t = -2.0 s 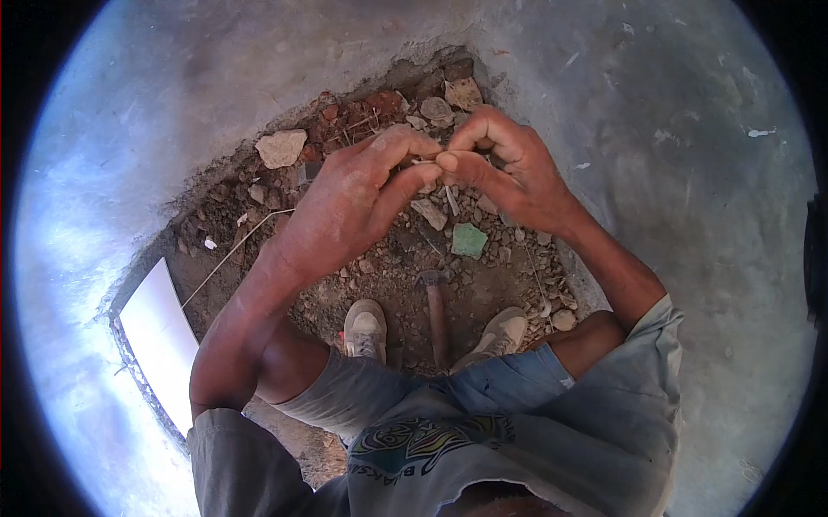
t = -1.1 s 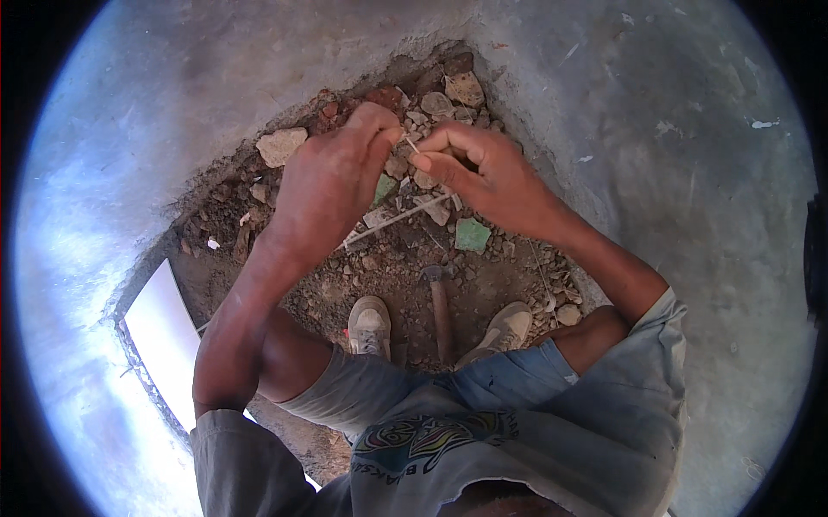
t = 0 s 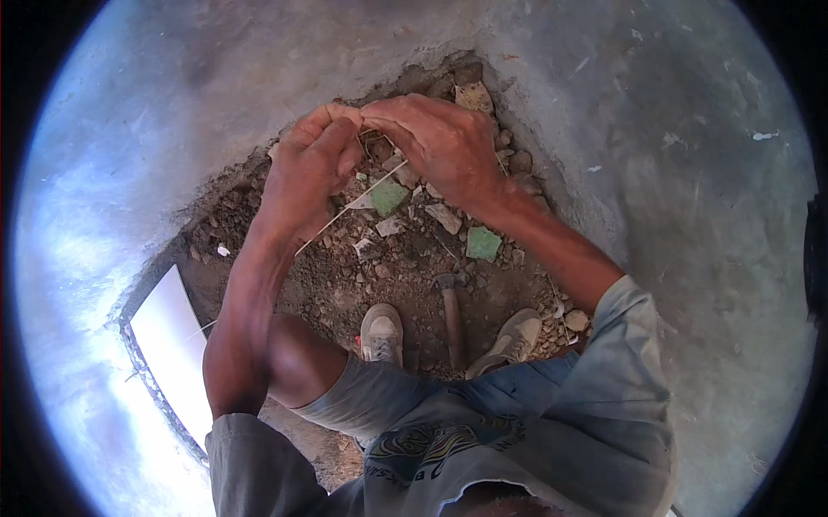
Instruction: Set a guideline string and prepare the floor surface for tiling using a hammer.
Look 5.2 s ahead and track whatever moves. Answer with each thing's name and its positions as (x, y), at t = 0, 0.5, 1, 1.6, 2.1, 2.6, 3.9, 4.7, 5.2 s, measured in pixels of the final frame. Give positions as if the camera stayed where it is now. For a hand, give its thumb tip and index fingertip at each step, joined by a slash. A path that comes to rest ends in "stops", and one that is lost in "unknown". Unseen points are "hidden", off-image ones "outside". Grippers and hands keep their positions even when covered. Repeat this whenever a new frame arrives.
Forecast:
white guideline string: (360, 198) (325, 214) (361, 176) (255, 240) (251, 253) (276, 238) (244, 239) (314, 195) (369, 180)
left hand: (353, 121)/(368, 128) (336, 129)/(344, 143) (362, 124)/(362, 127) (364, 134)/(363, 129) (375, 130)/(389, 130) (383, 134)/(397, 117) (369, 148)/(373, 142) (275, 120)/(291, 120) (360, 129)/(378, 128)
right hand: (383, 129)/(377, 108) (368, 140)/(355, 116) (377, 130)/(384, 114) (376, 139)/(384, 130) (401, 125)/(410, 117) (398, 130)/(412, 124) (390, 144)/(395, 127) (419, 109)/(414, 110) (421, 107)/(415, 98)

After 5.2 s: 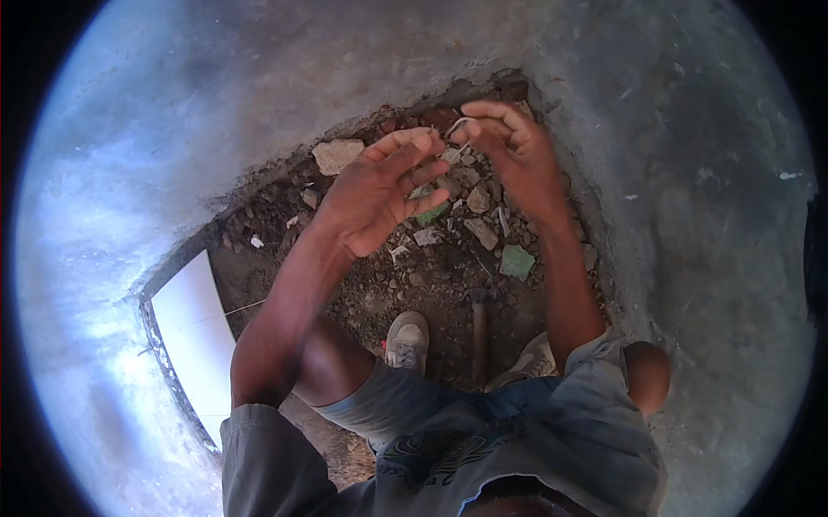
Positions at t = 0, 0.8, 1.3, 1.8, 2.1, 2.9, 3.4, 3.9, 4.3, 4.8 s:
white guideline string: (420, 190) (456, 136) (447, 158) (464, 147) (454, 150) (450, 148) (412, 150) (430, 156) (447, 163) (432, 152)
left hand: (417, 140)/(433, 140) (419, 145)/(430, 142) (426, 144)/(431, 146) (443, 166)/(447, 169) (437, 160)/(444, 164) (436, 164)/(443, 168) (401, 136)/(411, 140) (414, 153)/(425, 146) (415, 146)/(423, 147) (414, 161)/(418, 168)
right hand: (477, 125)/(470, 114) (488, 140)/(488, 124) (464, 169)/(466, 154) (485, 132)/(487, 125) (466, 145)/(467, 140) (466, 124)/(445, 132) (418, 158)/(410, 162) (444, 157)/(436, 163) (460, 144)/(448, 146) (497, 120)/(492, 119)

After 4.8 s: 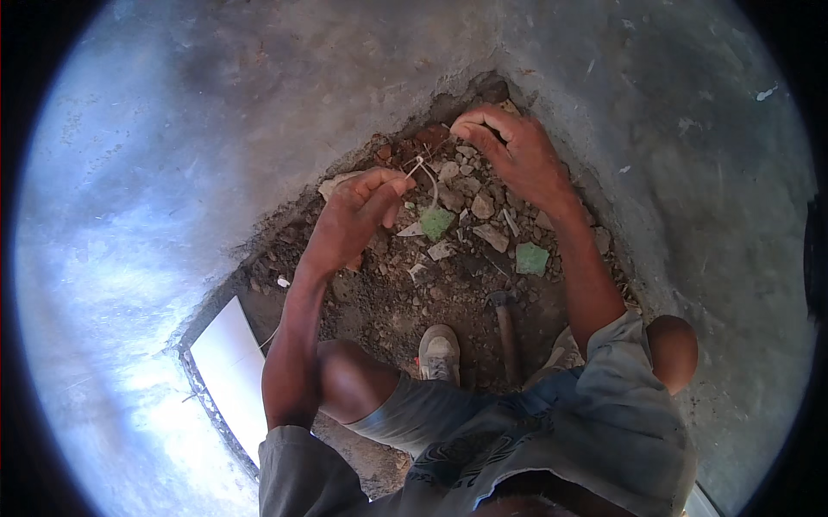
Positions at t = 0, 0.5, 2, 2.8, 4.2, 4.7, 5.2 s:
white guideline string: (413, 172) (404, 171) (444, 253) (387, 213) hidden (321, 242) (424, 191)
left hand: (398, 184)/(405, 188) (400, 185)/(408, 184) (512, 213)/(510, 217) (464, 130)/(468, 133) unknown
right hand: (461, 129)/(461, 128) (529, 97)/(531, 99) (574, 198)/(578, 201) (618, 154)/(615, 145) (404, 192)/(392, 167) (578, 110)/(600, 76) (521, 149)/(509, 116)

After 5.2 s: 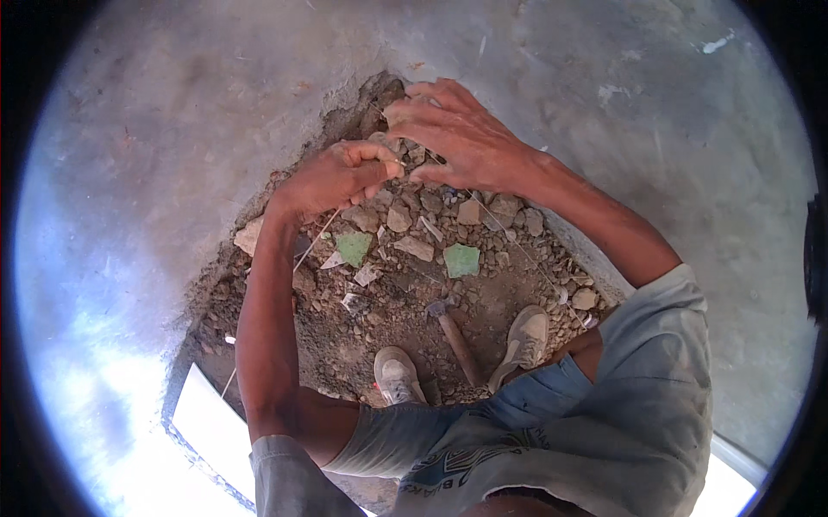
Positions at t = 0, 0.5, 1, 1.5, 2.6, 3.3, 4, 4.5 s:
white guideline string: (317, 239) (313, 264) (352, 276) (352, 287) (288, 389) (289, 367) (316, 327) (389, 257)
left hand: (395, 170)/(391, 181) (399, 170)/(408, 173) (419, 195)/(428, 188) (428, 192)/(423, 195) (435, 179)/(425, 182) (440, 182)/(433, 186) (444, 204)/(439, 206) (515, 227)/(508, 210)
right hand: (414, 161)/(392, 129) (425, 153)/(420, 150) (442, 162)/(439, 173) (442, 162)/(439, 180) (534, 171)/(531, 163) (504, 191)/(501, 179) (549, 327)/(549, 315) (544, 361)/(546, 348)

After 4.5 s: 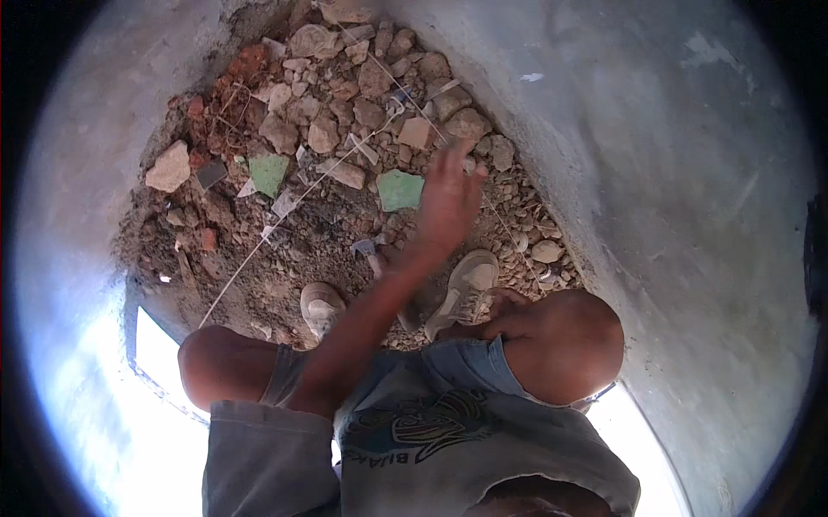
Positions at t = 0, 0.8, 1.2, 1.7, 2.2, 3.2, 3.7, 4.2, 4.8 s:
white guideline string: (295, 203) (295, 203) (274, 234) (261, 241) (275, 230) stops
left hand: (474, 164)/(467, 140) (463, 176)/(467, 171) (471, 192)/(474, 188) (458, 204)/(463, 198) (360, 187)/(360, 177) (324, 189)/(320, 180) (312, 193)/(308, 185) stops
right hand: (489, 305)/(495, 290) (504, 302)/(509, 281) (445, 95)/(445, 86) (451, 91)/(450, 83) (458, 88)/(465, 81) (455, 84)/(468, 74) (462, 88)/(467, 73) stops

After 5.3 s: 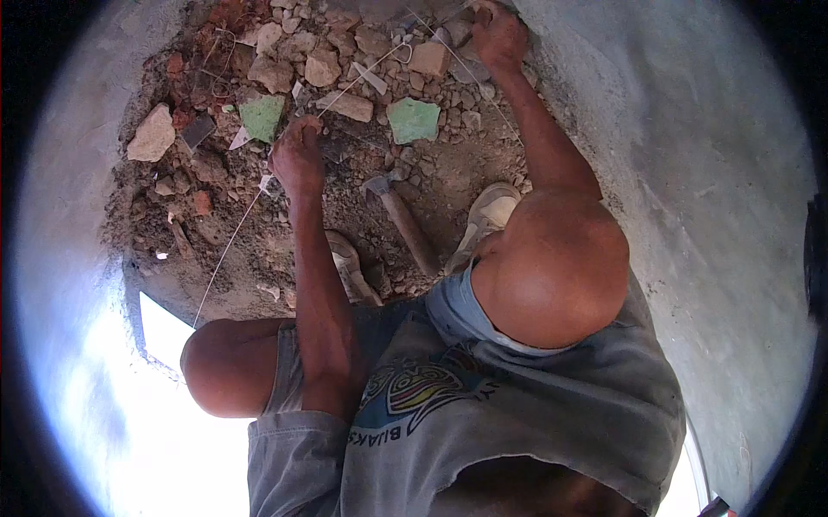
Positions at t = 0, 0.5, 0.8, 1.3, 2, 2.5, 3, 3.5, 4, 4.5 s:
white guideline string: (272, 176) (272, 177) (275, 178) (272, 179) (277, 162) (280, 160) (283, 163) (283, 164) (293, 149) (259, 198)
left hand: (312, 125)/(314, 121) (312, 124)/(315, 119) (319, 124)/(320, 117) (316, 123)/(312, 116) (344, 86)/(342, 81) (341, 81)/(340, 78) (349, 86)/(345, 84) (371, 81)/(369, 74) (434, 62)/(426, 54) (379, 27)/(368, 29)
right hand: (473, 18)/(484, 8) (469, 12)/(484, 1) (483, 23)/(483, 18) (479, 26)/(475, 14) (482, 33)/(473, 19) (483, 25)/(483, 18) (484, 36)/(476, 26) (475, 53)/(469, 40) (439, 112)/(439, 91) (448, 57)/(435, 37)

